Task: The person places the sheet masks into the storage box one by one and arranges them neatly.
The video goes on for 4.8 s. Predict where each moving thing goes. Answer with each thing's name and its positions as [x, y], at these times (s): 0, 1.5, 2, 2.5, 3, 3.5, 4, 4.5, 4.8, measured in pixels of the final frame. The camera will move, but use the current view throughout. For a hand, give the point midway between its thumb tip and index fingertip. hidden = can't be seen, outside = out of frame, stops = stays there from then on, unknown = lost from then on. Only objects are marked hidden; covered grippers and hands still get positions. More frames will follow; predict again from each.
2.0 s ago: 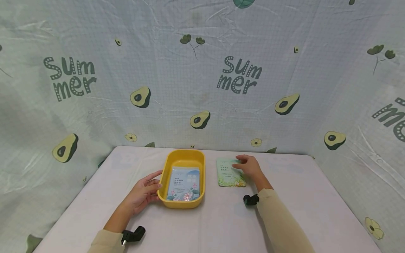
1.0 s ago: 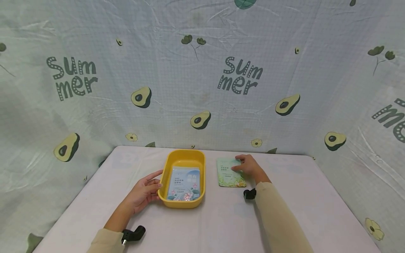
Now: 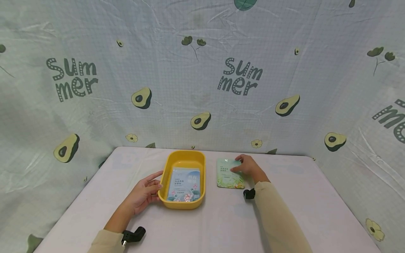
green floral sheet mask packet: [230, 174] [228, 175] [229, 175] [231, 177] [231, 179] [230, 181] [227, 185] [220, 185] [215, 184]
right hand: [231, 166] [231, 166] [232, 165] [234, 167] [235, 167] [234, 168] [229, 171] [223, 170] [218, 169]

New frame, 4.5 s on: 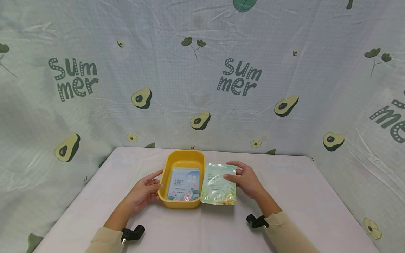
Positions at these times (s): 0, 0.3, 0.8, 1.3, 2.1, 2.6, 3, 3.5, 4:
green floral sheet mask packet: [220, 184] [214, 183] [206, 182] [198, 180] [190, 180] [187, 181] [186, 181] stops
right hand: [222, 170] [218, 168] [210, 167] [202, 166] [195, 164] [191, 165] [191, 166] stops

